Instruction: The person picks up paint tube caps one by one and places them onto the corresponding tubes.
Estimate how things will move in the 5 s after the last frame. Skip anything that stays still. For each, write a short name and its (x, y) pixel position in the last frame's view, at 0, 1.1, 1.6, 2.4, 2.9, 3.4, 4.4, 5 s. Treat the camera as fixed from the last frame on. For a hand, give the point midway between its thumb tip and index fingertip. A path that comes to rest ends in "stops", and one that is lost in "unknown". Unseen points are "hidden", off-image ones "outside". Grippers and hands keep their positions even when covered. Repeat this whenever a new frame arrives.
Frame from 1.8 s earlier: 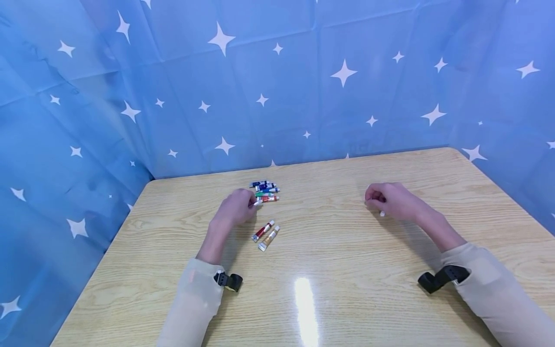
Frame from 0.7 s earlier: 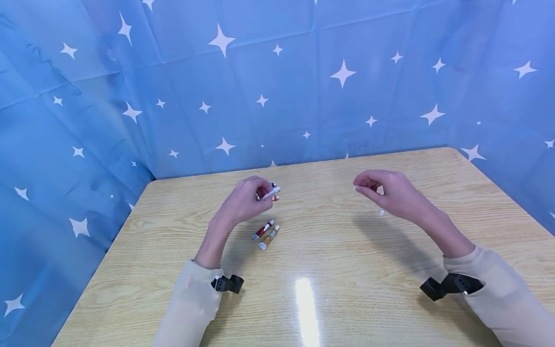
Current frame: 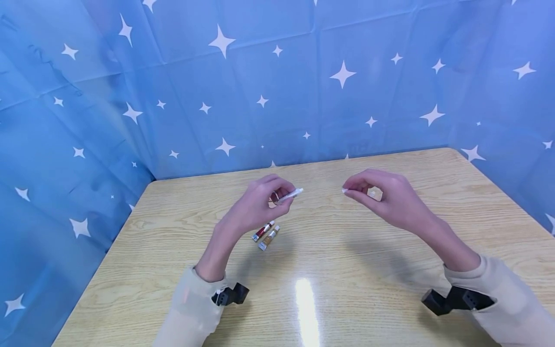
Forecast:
white paint tube: (290, 196) (315, 209) (316, 212) (316, 209) (317, 211) (318, 212) (316, 211) (306, 202)
small white tube cap: (344, 191) (332, 205) (329, 208) (331, 205) (331, 207) (332, 210) (329, 208) (318, 198)
left hand: (299, 198) (326, 212) (329, 215) (325, 213) (328, 215) (330, 215) (329, 215) (315, 206)
right hand: (354, 194) (343, 208) (341, 209) (341, 209) (341, 212) (345, 214) (340, 213) (338, 205)

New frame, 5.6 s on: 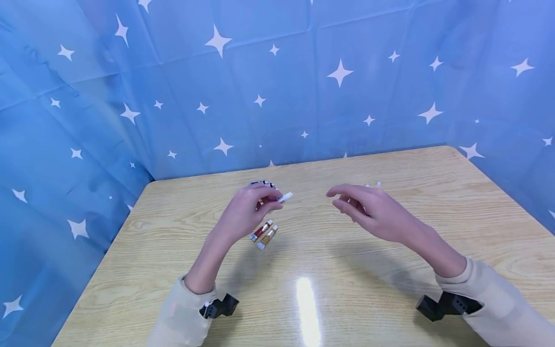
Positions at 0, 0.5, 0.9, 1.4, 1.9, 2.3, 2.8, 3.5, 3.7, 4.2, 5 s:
white paint tube: (282, 200) (266, 204) (254, 212) (251, 221) (254, 226) stops
small white tube cap: (290, 195) (272, 199) (260, 206) (259, 213) stops
left hand: (289, 204) (272, 208) (261, 213) (261, 221) (263, 226) (261, 218) (266, 205) (271, 200) stops
right hand: (339, 202) (343, 201) (350, 201) (352, 202) (355, 201) (360, 196) (368, 193) (379, 205) (380, 207) (382, 210) (384, 212)

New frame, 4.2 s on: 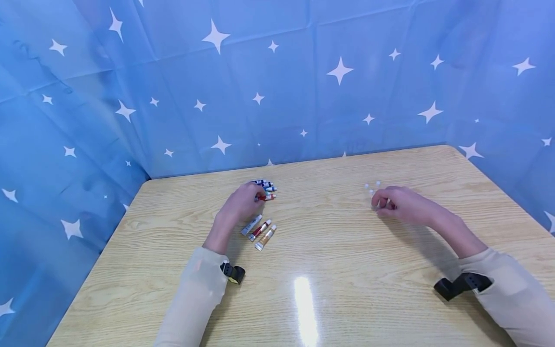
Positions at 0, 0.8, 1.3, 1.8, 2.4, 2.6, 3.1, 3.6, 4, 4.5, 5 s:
bright red paint tube: (267, 198) (265, 199) (262, 196) (267, 195) (281, 196) (288, 196) (303, 205) (309, 208) (310, 208) (311, 212) (314, 213)
small white tube cap: (377, 210) (377, 211) (374, 203) (360, 194) (342, 193) (336, 195) (330, 200) (327, 202) (327, 203) (327, 206) (332, 207)
left hand: (271, 200) (271, 202) (269, 197) (276, 199) (290, 199) (297, 200) (313, 208) (320, 212) (321, 212) (323, 215) (326, 217)
right hand: (382, 210) (384, 212) (381, 203) (368, 196) (351, 197) (346, 199) (339, 204) (338, 206) (337, 207) (337, 211) (339, 204)

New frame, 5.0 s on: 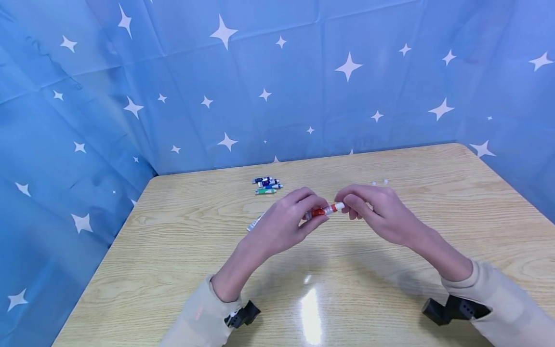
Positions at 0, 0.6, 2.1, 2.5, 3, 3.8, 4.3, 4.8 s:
bright red paint tube: (323, 211) (320, 209) (321, 212) (322, 212) (319, 208) (278, 195) (256, 201) (246, 211)
small white tube cap: (340, 205) (335, 203) (337, 208) (338, 208) (334, 204) (291, 188) (266, 196) (254, 206)
left hand: (334, 215) (331, 213) (332, 215) (333, 215) (329, 211) (289, 200) (266, 206) (255, 215)
right hand: (347, 202) (344, 207) (345, 213) (348, 215) (344, 210) (345, 201) (351, 198) (351, 198)

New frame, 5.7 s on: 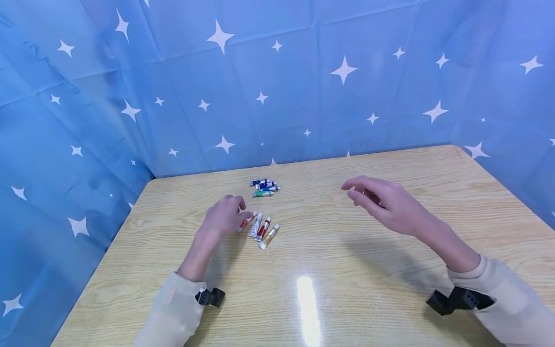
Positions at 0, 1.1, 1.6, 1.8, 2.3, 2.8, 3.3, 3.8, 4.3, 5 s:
green paint tube: (264, 194) (264, 194) (264, 194) (264, 194) (266, 197) (266, 198) (267, 189) (271, 185) (282, 184) (304, 190)
small white tube cap: hidden hidden hidden hidden (384, 192) (383, 193) (381, 182) (365, 175) (341, 178) (323, 187)
left hand: (255, 214) (264, 194) (268, 194) (269, 194) (269, 200) (270, 201) (269, 192) (276, 186) (289, 187) (309, 194)
right hand: (354, 194) (383, 181) (388, 186) (388, 188) (390, 193) (391, 194) (389, 184) (373, 177) (352, 182) (333, 191)

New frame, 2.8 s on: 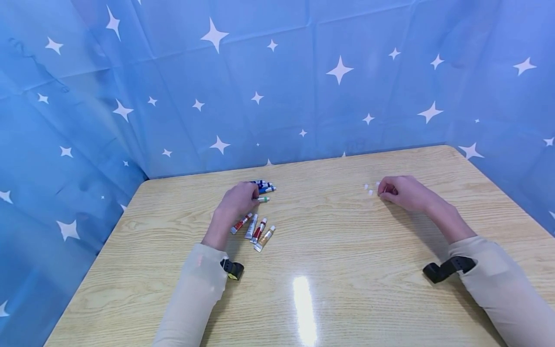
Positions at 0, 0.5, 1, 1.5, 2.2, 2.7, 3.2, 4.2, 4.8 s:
green paint tube: (262, 200) (263, 190) (266, 186) (278, 185) (300, 192) (304, 194) (306, 196) stops
small white tube cap: (379, 194) (377, 183) (361, 176) (338, 180) (319, 188) stops
left hand: (265, 202) (265, 193) (272, 188) (285, 189) (305, 196) (308, 198) (310, 200) stops
right hand: (387, 195) (385, 184) (370, 178) (348, 183) (329, 192) (327, 193) (328, 195) stops

